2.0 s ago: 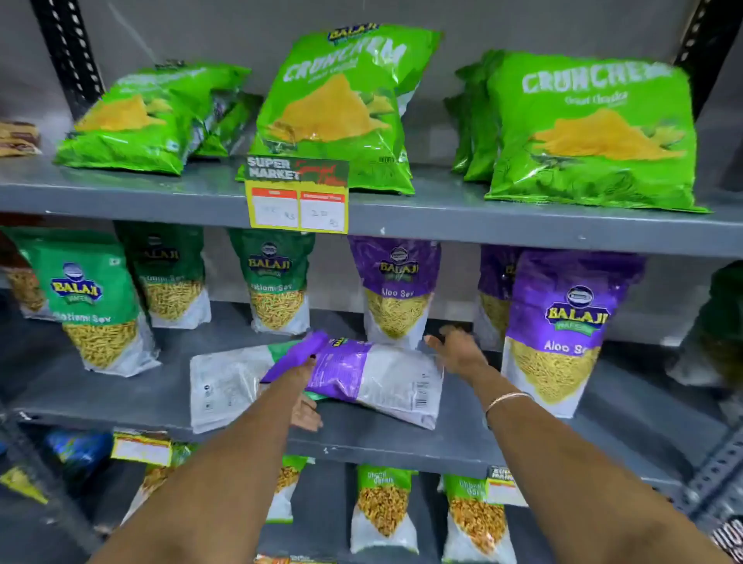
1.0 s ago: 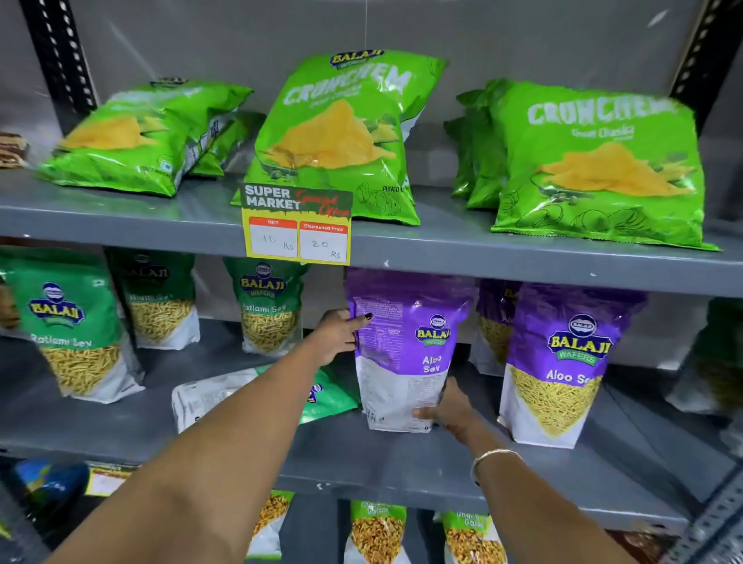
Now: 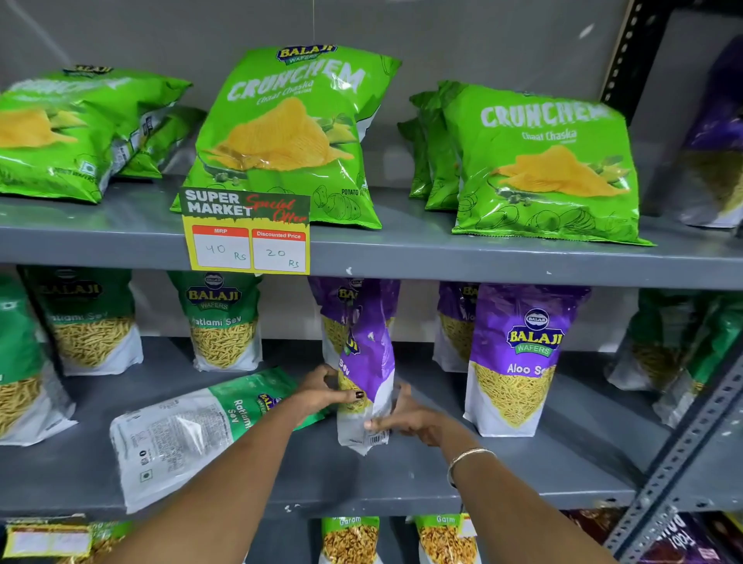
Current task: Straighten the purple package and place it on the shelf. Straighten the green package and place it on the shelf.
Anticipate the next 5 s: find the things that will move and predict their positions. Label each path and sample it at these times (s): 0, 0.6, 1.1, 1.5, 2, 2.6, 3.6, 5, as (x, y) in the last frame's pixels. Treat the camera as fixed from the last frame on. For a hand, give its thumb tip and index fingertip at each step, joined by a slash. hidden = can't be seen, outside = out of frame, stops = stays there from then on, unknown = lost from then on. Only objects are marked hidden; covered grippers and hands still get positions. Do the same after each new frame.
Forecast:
green Ratlami Sev pouch: (209, 428) (209, 428) (209, 428) (223, 429) (163, 434) (126, 354) (165, 358) (193, 355)
left hand: (354, 400)/(346, 382) (341, 392)/(329, 371) (358, 390)/(328, 371) (260, 392)/(243, 377) (168, 417)/(159, 428) (155, 408)/(167, 381) (134, 414)/(152, 403) (184, 414)/(179, 389)
right hand: (361, 433)/(382, 394) (399, 407)/(396, 388) (388, 412)/(385, 382) (378, 431)/(387, 444) (280, 414)/(276, 415) (222, 307)/(221, 294) (210, 421)/(234, 396) (212, 414)/(229, 382)

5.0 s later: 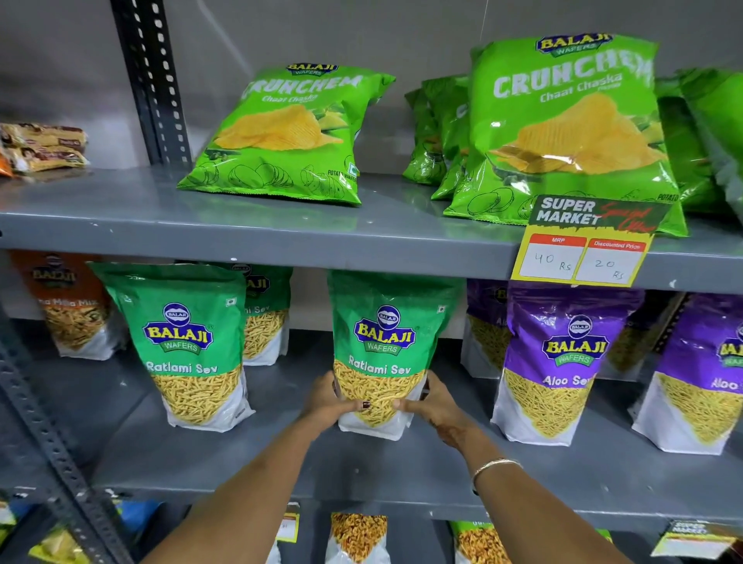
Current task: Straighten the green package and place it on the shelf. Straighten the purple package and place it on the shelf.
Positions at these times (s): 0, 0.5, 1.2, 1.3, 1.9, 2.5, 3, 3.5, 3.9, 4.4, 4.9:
green Ratlami Sev pouch: (384, 355) (385, 349) (385, 349) (385, 349) (385, 349) (385, 349) (385, 350) (387, 386) (387, 392) (379, 396) (379, 396)
green Ratlami Sev pouch: (186, 349) (186, 349) (199, 356) (194, 369) (187, 388) (166, 391) stops
left hand: (366, 411)/(349, 385) (302, 417)/(282, 434) (173, 422)/(161, 394) (166, 439)/(154, 410) (148, 465)/(136, 424) (312, 454)/(298, 427) (366, 421)/(347, 400) (370, 468)/(342, 439) (366, 473)/(339, 439) (479, 489)/(443, 439) (525, 424)/(513, 408)
right hand: (398, 413)/(402, 381) (385, 445)/(404, 443) (194, 421)/(233, 386) (185, 436)/(232, 397) (174, 457)/(222, 415) (364, 433)/(426, 412) (387, 431)/(400, 398) (390, 475)/(411, 433) (391, 483)/(412, 443) (532, 471)/(561, 451) (561, 438)/(564, 403)

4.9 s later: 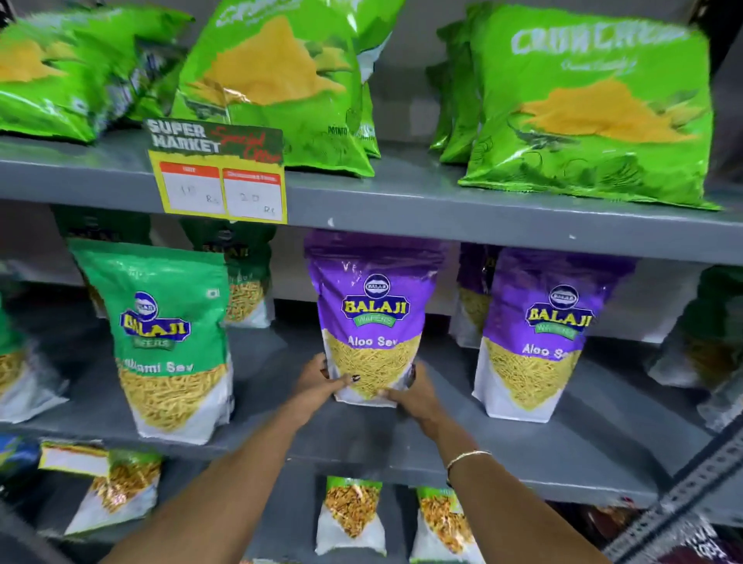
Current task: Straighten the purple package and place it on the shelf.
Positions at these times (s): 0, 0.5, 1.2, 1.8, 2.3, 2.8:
purple Aloo Sev pouch: (373, 320) (372, 353) (374, 363) (363, 362) stops
purple Aloo Sev pouch: (543, 335) (543, 335) (543, 335) (537, 333) (546, 349) (572, 387)
left hand: (348, 383)/(341, 367) (350, 420)/(332, 398) (352, 430)/(316, 398) (507, 414)/(480, 366) (511, 405)/(502, 393) (536, 449)/(512, 438)
right hand: (371, 396)/(391, 364) (377, 435)/(401, 402) (382, 450)/(410, 412) (531, 406)/(574, 390) (551, 416)/(566, 396) (579, 464)/(590, 433)

